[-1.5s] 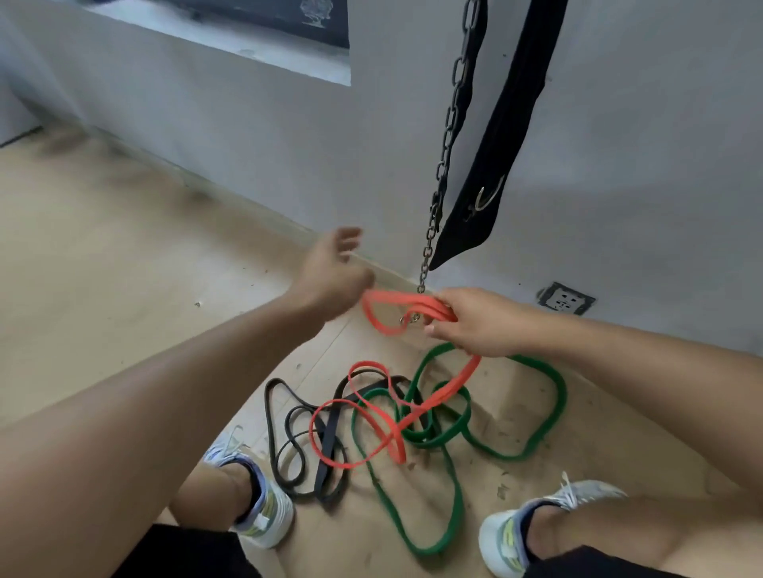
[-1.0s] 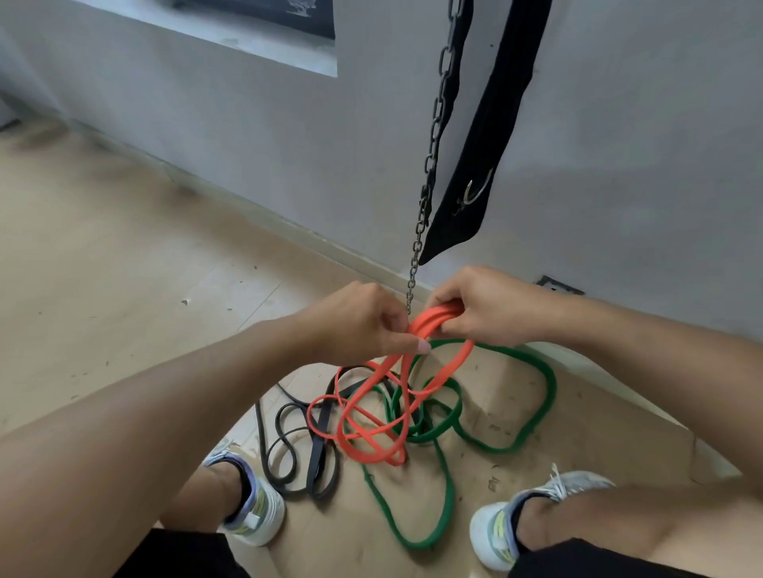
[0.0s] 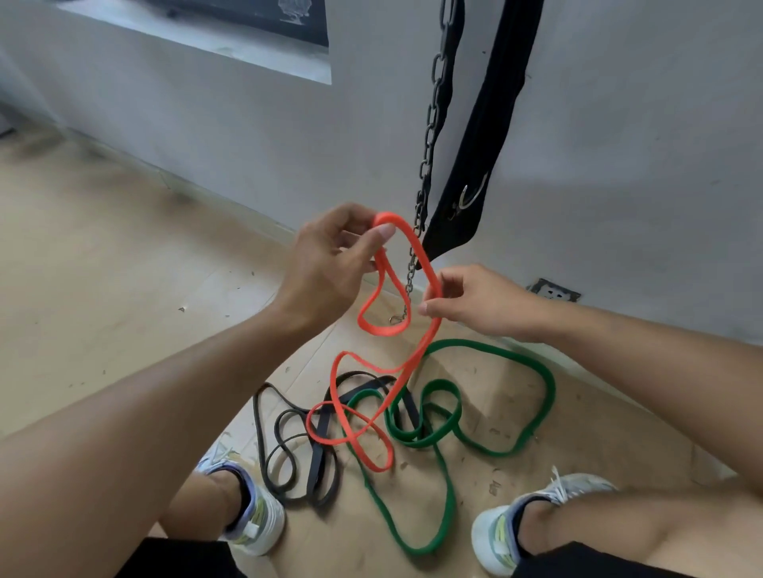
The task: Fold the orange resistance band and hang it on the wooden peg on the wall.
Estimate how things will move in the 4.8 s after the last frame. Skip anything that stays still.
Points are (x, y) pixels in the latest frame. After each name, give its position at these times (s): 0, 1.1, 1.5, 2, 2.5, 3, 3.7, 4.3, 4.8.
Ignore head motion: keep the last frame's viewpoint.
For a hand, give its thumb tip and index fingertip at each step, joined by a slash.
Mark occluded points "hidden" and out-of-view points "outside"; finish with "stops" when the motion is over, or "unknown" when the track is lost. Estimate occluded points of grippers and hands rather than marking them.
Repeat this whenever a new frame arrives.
orange resistance band: (399, 340) (388, 367) (393, 354) (401, 337) (403, 328) (408, 322) (391, 327) (388, 316) (391, 310)
left hand: (388, 225)/(387, 229) (430, 296)/(405, 287) (419, 269)/(393, 264) (421, 270)/(402, 266) (389, 214)/(385, 234) (405, 231)/(395, 245) (384, 214)/(383, 228) (395, 216)/(392, 229) (401, 223)/(387, 224)
right hand: (415, 306)/(422, 308) (413, 304)/(426, 289) (408, 314)/(408, 310) (420, 247)/(411, 227) (417, 284)/(419, 270) (423, 229)/(420, 192) (406, 302)/(406, 292) (409, 216)/(414, 185) (394, 268)/(394, 249)

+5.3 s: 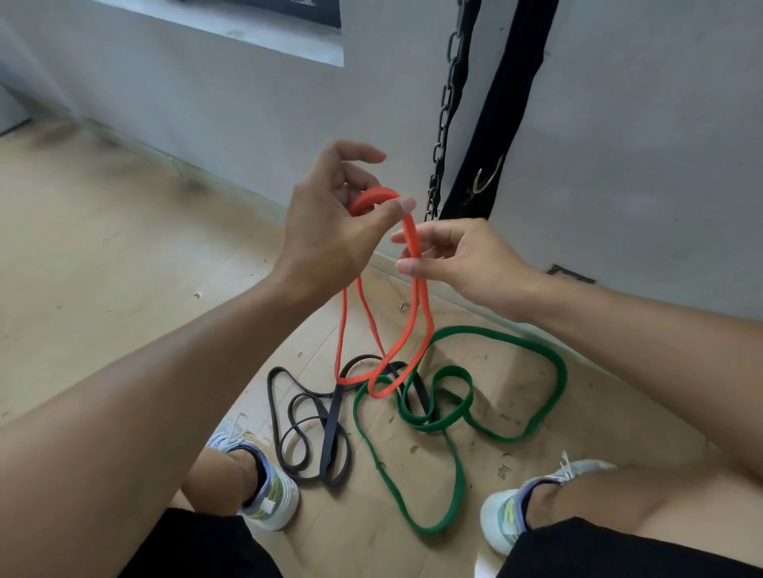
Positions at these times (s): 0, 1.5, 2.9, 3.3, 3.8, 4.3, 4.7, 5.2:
orange resistance band: (405, 292) (404, 260) (396, 289) (399, 297) (395, 309) (385, 294) (386, 288) (387, 287)
left hand: (409, 198)/(381, 162) (319, 186)/(338, 167) (380, 248)/(369, 281) (405, 278)/(380, 281) (408, 299)/(384, 280) (399, 281)/(380, 275) (398, 262)/(369, 263) (400, 261)/(371, 263)
right hand: (399, 266)/(392, 243) (397, 264)/(394, 254) (394, 309)/(400, 285) (393, 307)/(395, 277) (385, 310)/(386, 304) (393, 303)/(390, 287) (391, 297)/(387, 289) (407, 287)/(406, 283)

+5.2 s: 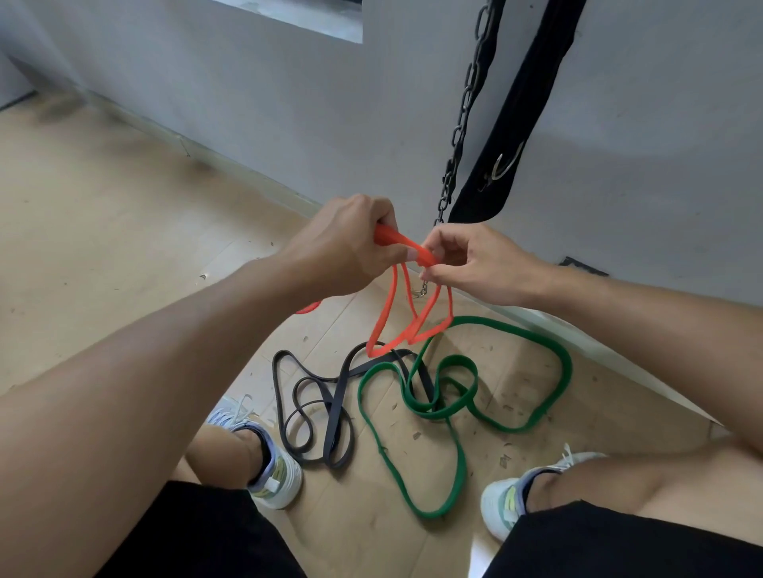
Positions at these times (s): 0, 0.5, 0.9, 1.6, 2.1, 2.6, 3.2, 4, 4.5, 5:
orange resistance band: (403, 272) (403, 270) (409, 271) (418, 244) (427, 263) (422, 253) (573, 79) hidden hidden hidden
left hand: (418, 245)/(389, 246) (421, 241)/(391, 240) (425, 240)/(400, 241) (411, 212)/(392, 229) (425, 244)/(414, 247) (423, 227)/(410, 235) (552, 6)/(540, 26) unknown
right hand: (422, 272)/(421, 268) (414, 275)/(411, 271) (401, 287)/(398, 269) (422, 247)/(427, 225) (434, 259)/(441, 226) (437, 241)/(435, 217) (604, 37)/outside unknown

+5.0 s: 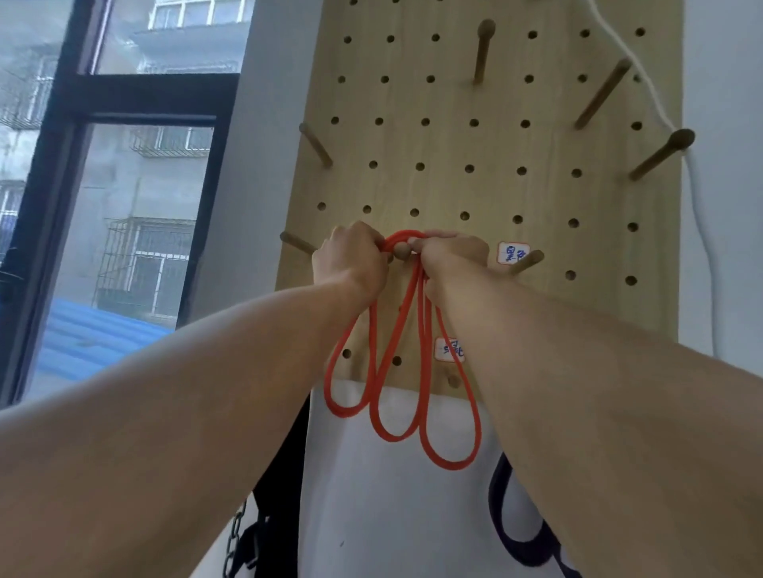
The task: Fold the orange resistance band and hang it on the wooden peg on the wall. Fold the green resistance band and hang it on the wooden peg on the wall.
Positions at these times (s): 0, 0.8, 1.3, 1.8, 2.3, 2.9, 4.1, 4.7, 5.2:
orange resistance band: (402, 328) (380, 332) (401, 330) (399, 326) (403, 328) (404, 328) hidden hidden hidden
left hand: (383, 245)/(389, 252) (377, 255)/(381, 259) (375, 266)/(383, 268) (379, 265)/(393, 265) (383, 287)/(393, 253) (393, 344)/(381, 284) outside outside outside
right hand: (413, 244)/(422, 235) (402, 251)/(406, 248) (402, 254)/(416, 242) (410, 249)/(419, 244) (420, 263)/(419, 248) (425, 278)/(419, 256) outside outside outside

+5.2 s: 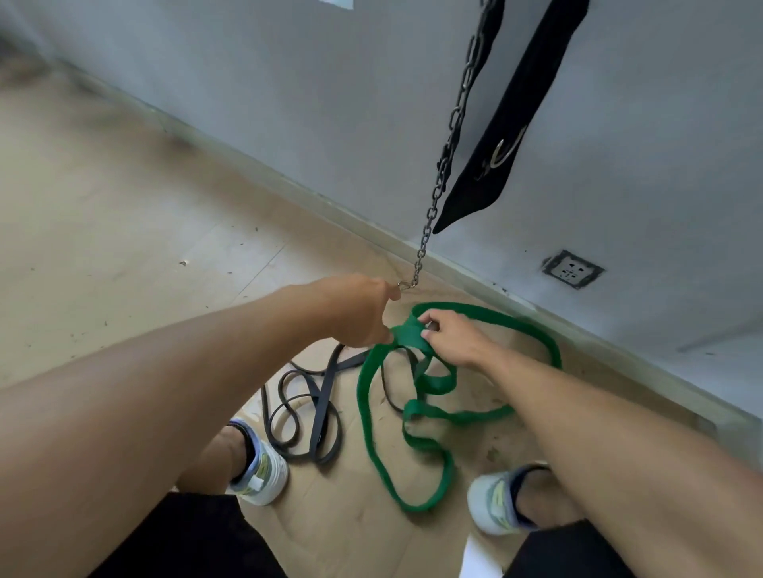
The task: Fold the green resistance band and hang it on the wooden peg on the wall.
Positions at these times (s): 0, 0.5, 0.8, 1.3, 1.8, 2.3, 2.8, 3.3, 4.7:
green resistance band: (435, 387) (447, 354) (459, 353) (490, 370) (484, 343) (463, 318) (474, 330) (463, 313) (439, 342)
left hand: (394, 333)/(398, 289) (427, 290)/(451, 257) (429, 278)/(446, 251) (461, 254)/(471, 227) (401, 171)/(402, 160) (482, 313)/(460, 282) (455, 264)/(469, 256) (425, 204)/(441, 212) (445, 223)/(436, 198)
right hand: (426, 333)/(417, 326) (492, 281)/(470, 283) (474, 304)/(464, 298) (444, 313)/(450, 292) (436, 287)/(441, 272) (457, 213)/(458, 217) (445, 212)/(453, 169) (425, 315)/(457, 310) (421, 292)/(425, 263)

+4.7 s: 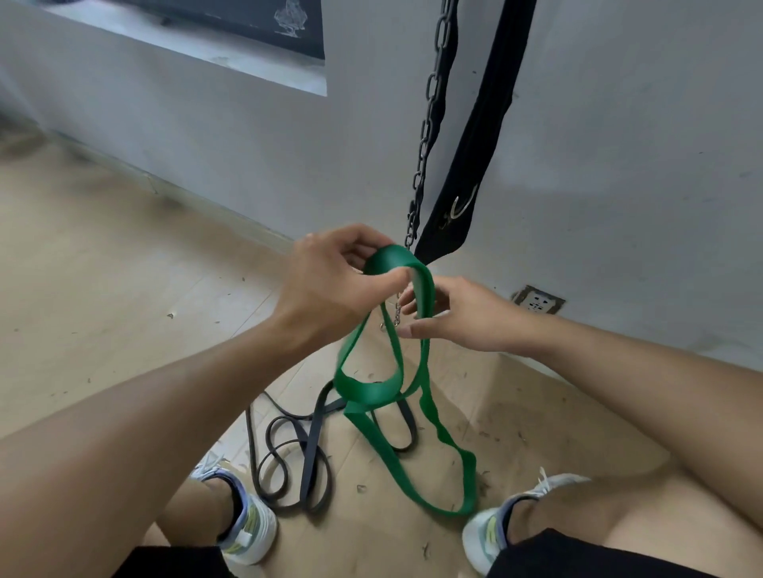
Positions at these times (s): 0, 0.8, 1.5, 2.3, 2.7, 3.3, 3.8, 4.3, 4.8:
green resistance band: (399, 369) (415, 337) (401, 321) (390, 314) (401, 324) (411, 337) (401, 359) (377, 340) (379, 321)
left hand: (409, 270)/(399, 250) (425, 256)/(401, 253) (433, 302)/(412, 281) (415, 262)/(397, 263) (406, 262)/(392, 265) (422, 294)/(382, 290) (426, 316)/(404, 295) (390, 267)/(388, 249) (356, 226)/(353, 212)
right hand: (395, 331)/(398, 305) (420, 298)/(416, 240) (408, 296)/(400, 240) (414, 307)/(416, 275) (412, 347)/(424, 328) (422, 308)/(430, 277) (402, 333)/(409, 281) (428, 382)/(420, 327) (414, 361)/(407, 352)

